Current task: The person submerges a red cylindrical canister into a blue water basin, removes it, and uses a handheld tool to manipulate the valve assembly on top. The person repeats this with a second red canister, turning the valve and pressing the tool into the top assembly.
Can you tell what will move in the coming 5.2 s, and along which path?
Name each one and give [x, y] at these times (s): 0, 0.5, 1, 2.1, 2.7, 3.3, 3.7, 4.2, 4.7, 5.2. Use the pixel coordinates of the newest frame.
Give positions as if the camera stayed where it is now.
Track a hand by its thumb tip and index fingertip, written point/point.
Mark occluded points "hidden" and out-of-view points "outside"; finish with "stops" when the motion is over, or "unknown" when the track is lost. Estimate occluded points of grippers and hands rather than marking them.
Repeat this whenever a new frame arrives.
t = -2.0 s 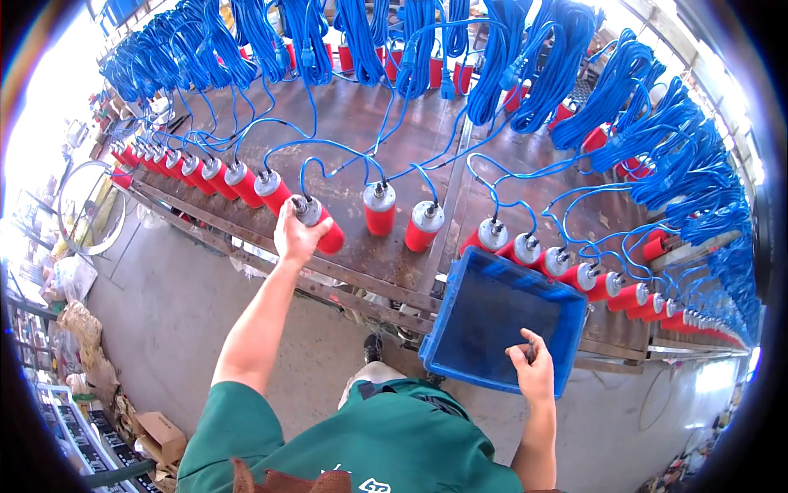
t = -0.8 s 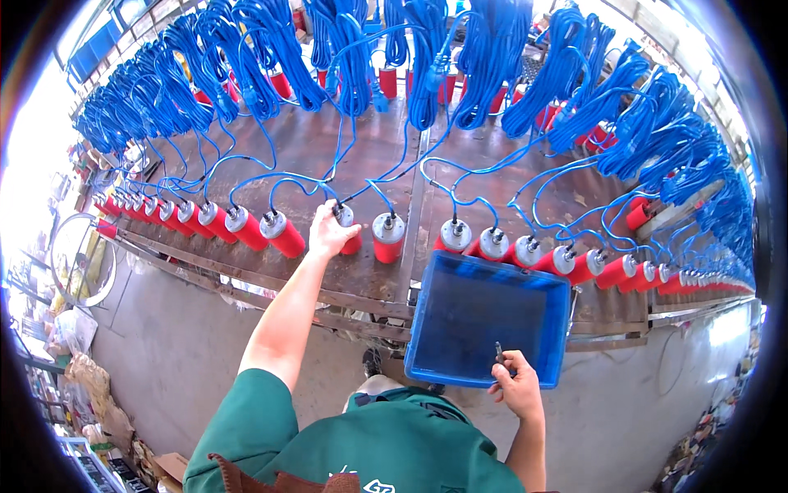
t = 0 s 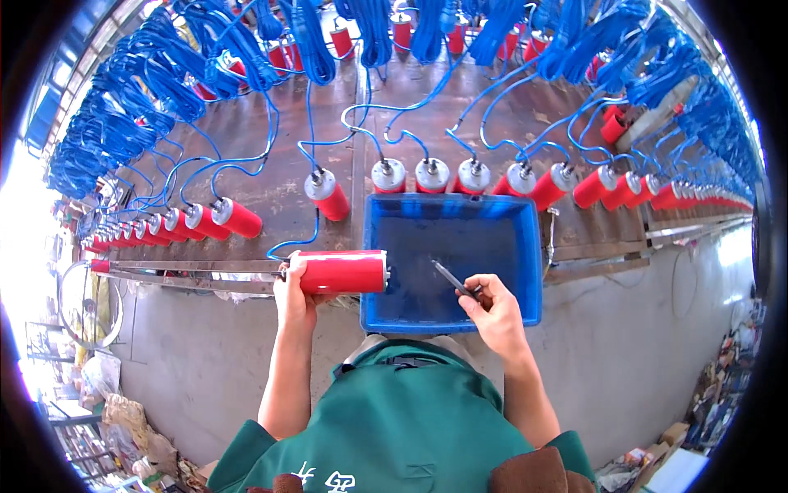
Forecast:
red cylindrical canister with blue cable: [341, 272] [355, 271] [355, 271] [356, 270] [352, 270] [354, 269] [358, 268] stops
metal T-handle valve tool: [456, 282] [435, 275] [426, 264] [426, 259] [422, 262] [424, 267] [424, 264] stops
left hand: [297, 258]/[308, 253] [316, 252]/[337, 253] [316, 252]/[337, 253] [318, 253]/[339, 254] [315, 251]/[333, 251] [318, 250]/[334, 251] stops
right hand: [462, 297]/[467, 284] [453, 287]/[450, 275] [443, 271]/[437, 264] [452, 253]/[450, 279] [443, 254]/[446, 265] [441, 253]/[440, 253] [440, 254]/[426, 256] [443, 247]/[437, 250] [444, 245]/[444, 281] [436, 275]/[436, 258]

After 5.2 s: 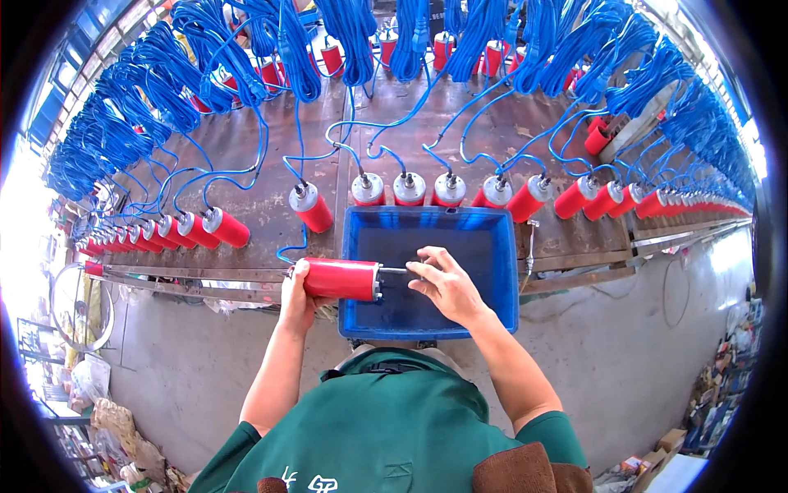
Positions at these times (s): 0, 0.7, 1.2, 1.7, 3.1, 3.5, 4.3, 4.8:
red cylindrical canister with blue cable: [340, 280] [342, 277] [340, 277] [338, 278] [341, 277] [345, 277] [411, 278] [407, 284]
metal T-handle valve tool: [401, 270] [406, 267] [410, 267] [407, 266] [407, 260] [412, 258] [467, 274] [463, 294]
metal air chuck on yellow hose: [532, 245] [532, 245] [531, 241] [541, 240] [445, 298] [463, 296] [556, 284] [536, 237]
left hand: [304, 261]/[321, 261] [303, 259]/[322, 262] [295, 260]/[313, 260] [292, 262]/[309, 263] [304, 262]/[319, 263] [308, 264]/[323, 266] [393, 259]/[386, 261] [388, 288]/[381, 281]
right hand: [411, 284]/[412, 268] [412, 275]/[414, 265] [529, 248]/[538, 246] [532, 257]/[533, 252] [444, 250]/[434, 255] [458, 252]/[456, 245] [557, 298]/[557, 298] [540, 258]/[540, 239]

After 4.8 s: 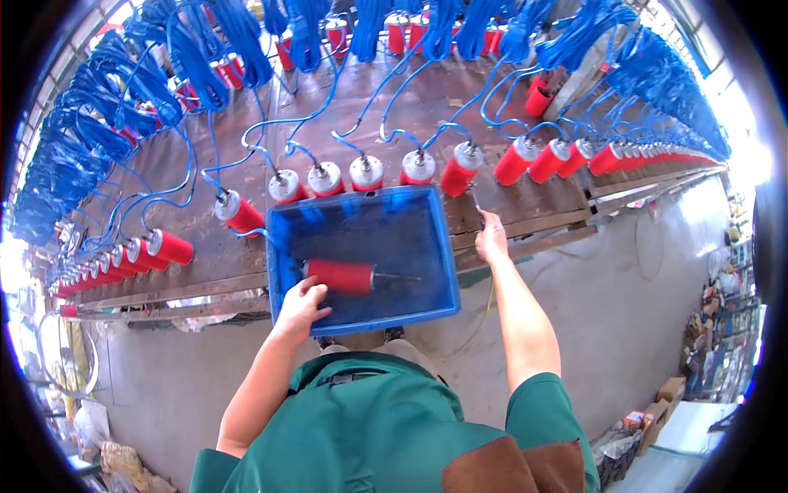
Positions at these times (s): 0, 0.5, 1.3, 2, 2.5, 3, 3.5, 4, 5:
metal T-handle valve tool: [398, 277] [398, 277] [398, 277] [398, 277] [398, 277] [398, 277] [399, 278] [398, 278] [400, 260]
left hand: [323, 284]/[318, 276] [342, 310]/[340, 292] [332, 319]/[332, 307] [322, 316]/[322, 300] unknown
right hand: [486, 229]/[483, 209] [476, 243]/[481, 228] [454, 272]/[460, 249] [454, 270]/[461, 248] [452, 272]/[459, 249] [451, 272]/[459, 249] [450, 271]/[457, 249] stops

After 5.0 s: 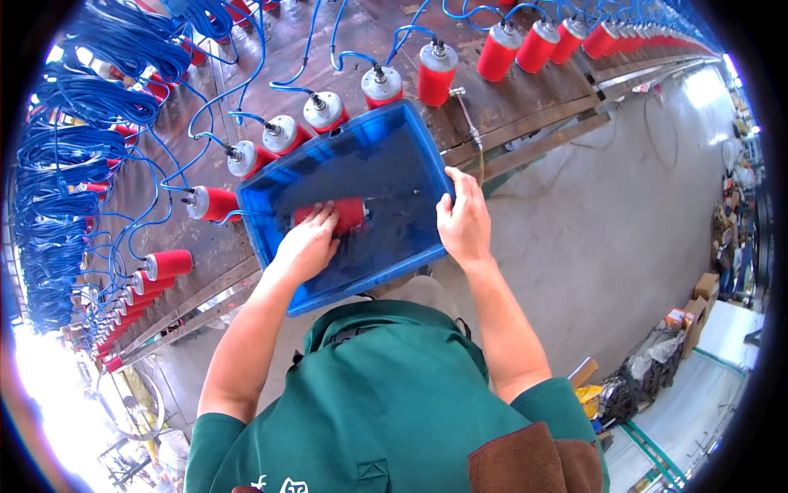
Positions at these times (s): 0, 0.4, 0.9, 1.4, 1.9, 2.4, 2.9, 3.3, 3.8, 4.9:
red cylindrical canister with blue cable: [335, 216] [335, 210] [334, 206] [334, 202] [334, 201] [335, 200] [332, 203] [328, 208] [324, 212] [325, 215]
metal T-handle valve tool: [393, 196] [391, 189] [389, 184] [388, 182] [389, 180] [388, 178] [384, 182] [383, 181] [379, 184] [379, 187]
left hand: [335, 241]/[335, 210] [329, 232]/[333, 196] [326, 226]/[332, 189] [325, 220]/[332, 184] [323, 218]/[332, 182] [328, 219]/[335, 179] [326, 222]/[333, 179] [323, 230]/[330, 183] [322, 236]/[329, 189] [321, 237]/[328, 193]

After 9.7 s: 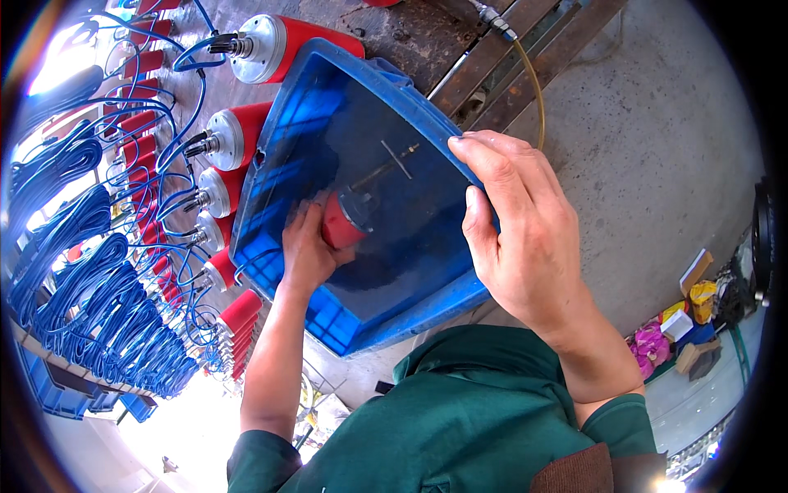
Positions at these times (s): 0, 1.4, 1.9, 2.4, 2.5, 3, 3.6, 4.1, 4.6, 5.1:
red cylindrical canister with blue cable: [343, 221] [299, 285] [304, 280] [299, 268] [297, 267] [272, 267] [221, 288] [220, 311] [199, 359] [298, 312]
metal T-handle valve tool: [385, 166] [291, 238] [291, 231] [265, 216] [260, 216] [229, 229] [157, 264] [173, 316] [154, 343] [278, 301]
left hand: [349, 247]/[330, 194] [340, 295]/[255, 272] [339, 289]/[260, 266] [342, 282]/[265, 251] [339, 281]/[263, 249] [312, 276]/[235, 253] [237, 295]/[190, 266] [229, 311]/[196, 301] [224, 354]/[173, 355] [321, 323]/[271, 294]
right hand: [482, 193]/[461, 143] [326, 345]/[296, 335] [338, 324]/[286, 338] [330, 320]/[285, 338] [327, 322]/[285, 340] [305, 322]/[272, 322] [332, 303]/[296, 284] [347, 293]/[321, 273] [362, 284]/[335, 269] [268, 306]/[292, 285]

